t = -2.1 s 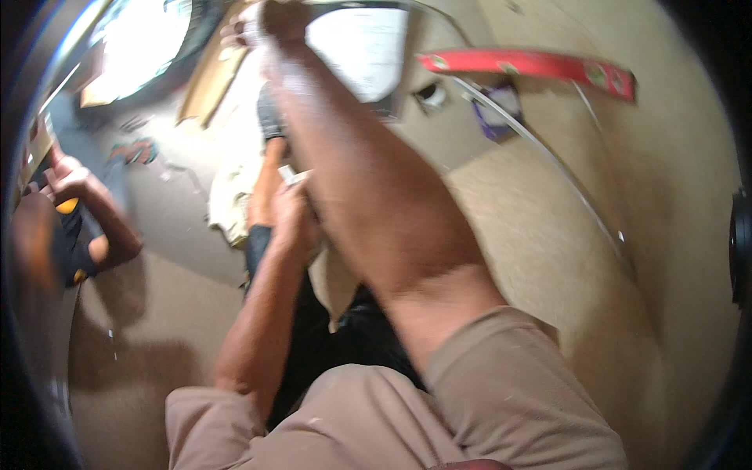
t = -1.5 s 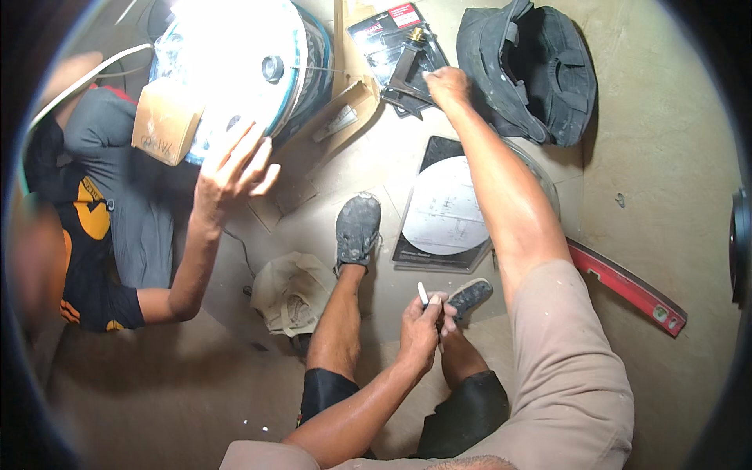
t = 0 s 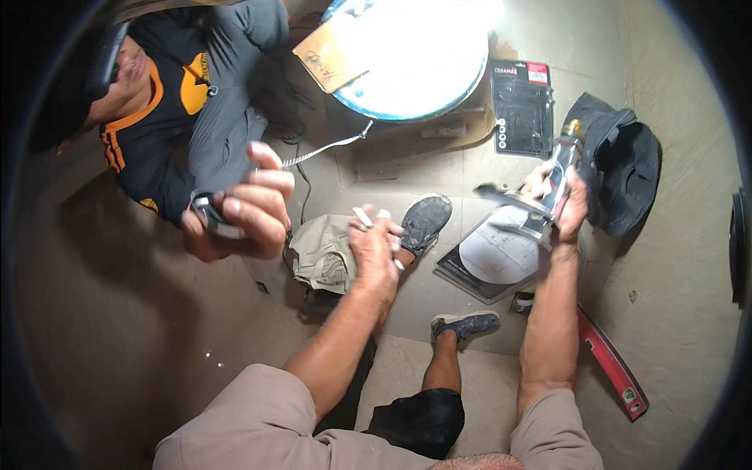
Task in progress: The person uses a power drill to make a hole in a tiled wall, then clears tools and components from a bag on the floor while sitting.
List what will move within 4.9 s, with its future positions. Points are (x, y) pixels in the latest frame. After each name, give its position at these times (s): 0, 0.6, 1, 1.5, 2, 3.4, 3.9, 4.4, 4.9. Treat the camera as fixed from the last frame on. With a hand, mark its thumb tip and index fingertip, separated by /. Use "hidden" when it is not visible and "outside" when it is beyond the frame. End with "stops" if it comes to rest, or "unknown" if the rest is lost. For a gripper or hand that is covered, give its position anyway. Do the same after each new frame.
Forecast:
chrome faucet: (552, 182) (548, 269) (560, 340) (481, 374) (527, 408) (399, 260) (404, 261) (385, 251) hidden
dark gray tool bag: (611, 164) (611, 164) (611, 164) (612, 175) (560, 278) (374, 204) (361, 220) (374, 253) (370, 217)
black and white marker: (369, 224) (365, 278) (383, 280) (412, 282) (449, 284) hidden hidden hidden (321, 259)
left hand: (385, 215)/(370, 210) (386, 272)/(396, 266) (540, 202)/(530, 207) (591, 158)/(585, 156) (491, 302)/(492, 286) (354, 238)/(342, 225) (334, 246)/(337, 241) (333, 248)/(336, 251) (329, 252)/(327, 249)
right hand: (574, 171)/(546, 170) (569, 259)/(542, 256) (581, 333)/(562, 322) (496, 368)/(484, 363) (548, 402)/(537, 393) (395, 240)/(385, 232) (386, 255)/(387, 243) (381, 216)/(382, 210) (372, 193)/(376, 195)

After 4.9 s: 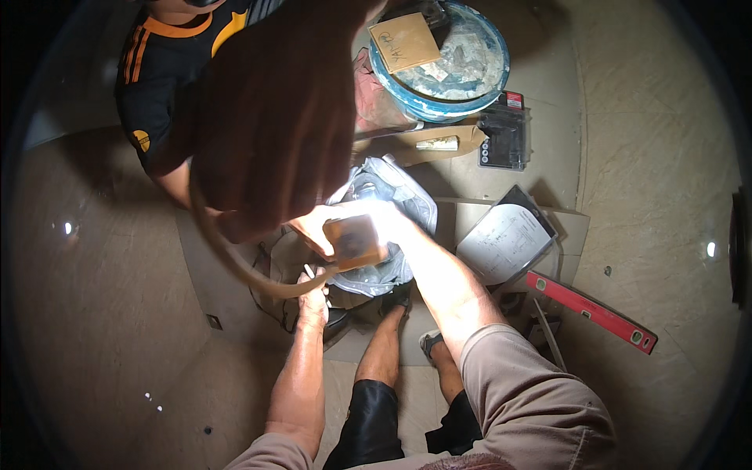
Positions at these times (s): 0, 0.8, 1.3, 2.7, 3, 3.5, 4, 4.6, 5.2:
dark gray tool bag: (382, 223) (367, 233) (357, 231) (365, 237) (364, 231) (352, 232) (348, 223) (353, 225) (353, 233)
red spirit level: (592, 310) (592, 310) (592, 310) (592, 310) (592, 310) (592, 310) (592, 310) (610, 305) (415, 271)
small cardboard box: (404, 42) (414, 141) (417, 200) (346, 240) stops
black and white marker: (313, 277) (306, 284) hidden (300, 291) (301, 293) hidden hidden hidden (318, 254)
left hand: (324, 269)/(321, 266) (308, 272)/(311, 262) (324, 263)/(320, 266) (308, 272)/(307, 276) (310, 271)/(308, 275) (326, 274)/(317, 262) (356, 231)/(330, 218) (344, 233)/(339, 239) (346, 247)/(345, 250)
right hand: (372, 202)/(372, 207) (387, 82)/(417, 44) (406, 225)/(443, 175) (424, 206)/(411, 208) (413, 211)/(411, 203) (396, 257)/(401, 244) (393, 280)/(396, 261) (591, 300)/(598, 296) (412, 271)/(422, 250)

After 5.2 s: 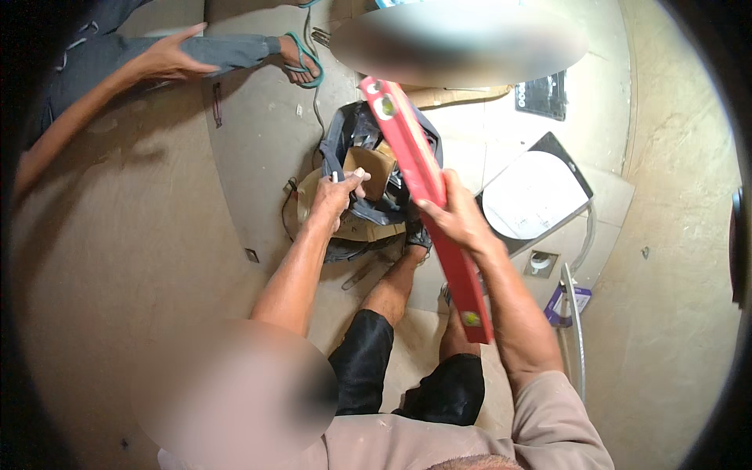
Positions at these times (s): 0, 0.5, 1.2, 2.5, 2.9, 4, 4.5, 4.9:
dark gray tool bag: (376, 162) (395, 152) (411, 152) outside outside (154, 41) stops
red spirit level: (430, 200) (377, 180) (384, 181) (283, 14) outside (140, 30) stops
black and white marker: (336, 180) (365, 186) hidden (325, 381) (327, 382) (349, 402) (325, 382) (329, 273)
left hand: (362, 173)/(364, 177) (381, 186)/(363, 159) (381, 185)/(375, 172) (326, 378)/(331, 377) (327, 380)/(332, 379) (346, 396)/(353, 396) (322, 378)/(330, 376) (327, 266)/(331, 268)
right hand: (424, 199)/(438, 179) (412, 156)/(408, 146) (372, 164)/(383, 166) unknown

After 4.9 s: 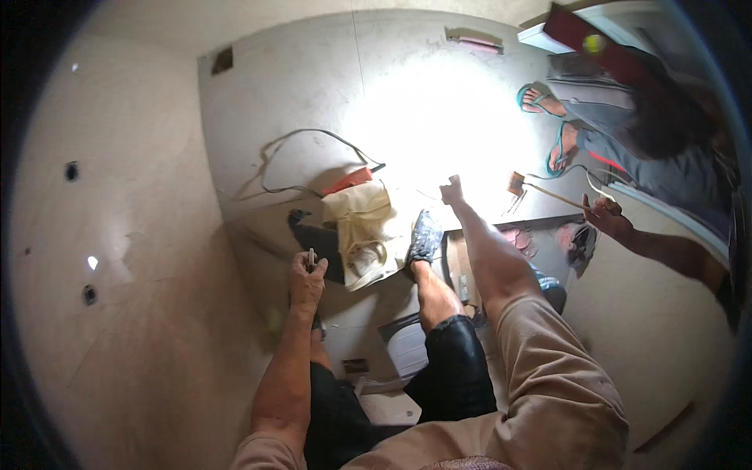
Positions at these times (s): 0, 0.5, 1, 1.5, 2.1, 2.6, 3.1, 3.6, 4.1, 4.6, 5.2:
black and white marker: (310, 261) (306, 279) (302, 302) (297, 328) (177, 313) (212, 367) (261, 377) (409, 367) (200, 184) hidden hidden
pink-handled pliers: (476, 42) (476, 42) (476, 42) (476, 42) (476, 42) (476, 42) (476, 42) (476, 42) (476, 42) (476, 42) (463, 106)
left hand: (323, 260)/(314, 258) (356, 242)/(342, 226) (362, 242)/(342, 231) (304, 330)/(303, 319) (192, 321)/(200, 307) (221, 371)/(228, 363) (277, 380)/(286, 377) (414, 367)/(421, 355) (214, 183)/(216, 179) outside outside
right hand: (435, 186)/(445, 177) (452, 173)/(449, 167) (495, 72)/(498, 57) (525, 394)/(527, 386) (481, 382)/(475, 384) (470, 323)/(461, 323) (452, 280)/(445, 281) (407, 307)/(401, 312) (463, 303)/(465, 301) (451, 79)/(454, 69) (450, 98)/(449, 94)

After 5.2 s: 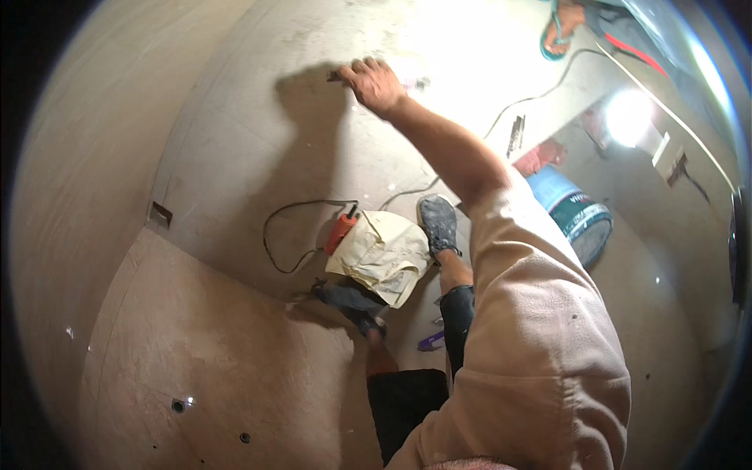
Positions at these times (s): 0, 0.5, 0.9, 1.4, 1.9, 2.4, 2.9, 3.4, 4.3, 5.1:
black and white marker: hidden hidden (334, 336) (352, 309) (327, 282) (326, 303) (330, 317) (370, 310) hidden (363, 317)
pink-handled pliers: (376, 80) (518, 131) (503, 153) (500, 160) (500, 160) (500, 160) (500, 160) (500, 160) (500, 160) hidden
cream cloth tote bag: (381, 256) (381, 256) (381, 256) (383, 234) (392, 241) (389, 245) (387, 248) (395, 242) (402, 233) (393, 237)
wooden-handled hammer: (303, 301) (303, 301) (303, 301) (303, 301) (323, 296) (324, 321) (325, 348) (333, 353) (362, 337) (322, 360)
right hand: (356, 81)/(351, 75) (513, 138)/(516, 138) (466, 172)/(470, 156) (384, 264)/(395, 238) (402, 261)/(410, 243) (398, 260)/(402, 252) (390, 262)/(397, 255) (406, 251)/(408, 244) (431, 249)/(432, 238) (425, 247)/(420, 242)

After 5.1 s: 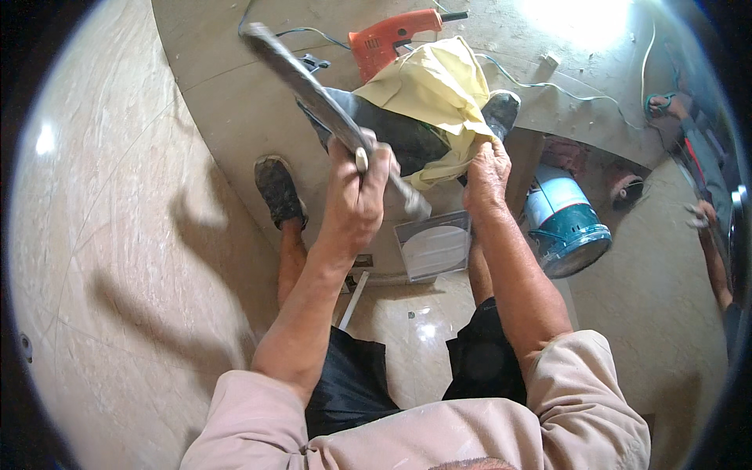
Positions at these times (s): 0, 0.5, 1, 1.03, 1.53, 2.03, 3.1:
black and white marker: (362, 161) (313, 144) (282, 134) (298, 131) hidden hidden hidden
cream cloth tote bag: (437, 100) (440, 88) (446, 96) (445, 96) (462, 85) (457, 86) (472, 130)
wooden-handled hammer: (338, 123) (389, 94) (368, 80) stops
black waist pouch with buckle: (394, 132) (394, 132) (394, 132) (394, 132) (407, 115) (411, 110) (457, 143)
left hand: (381, 153)/(382, 151) (443, 121)/(423, 117) (299, 129)/(295, 123) (310, 127)/(310, 119) (357, 121)/(339, 97) (348, 101)/(352, 103) (429, 293)/(419, 249)
right hand: (481, 136)/(473, 128) (467, 135)/(462, 135) (466, 137)/(466, 121) (465, 136)/(467, 120) (419, 133)/(437, 124) (433, 133)/(451, 122) (428, 199)/(418, 203)

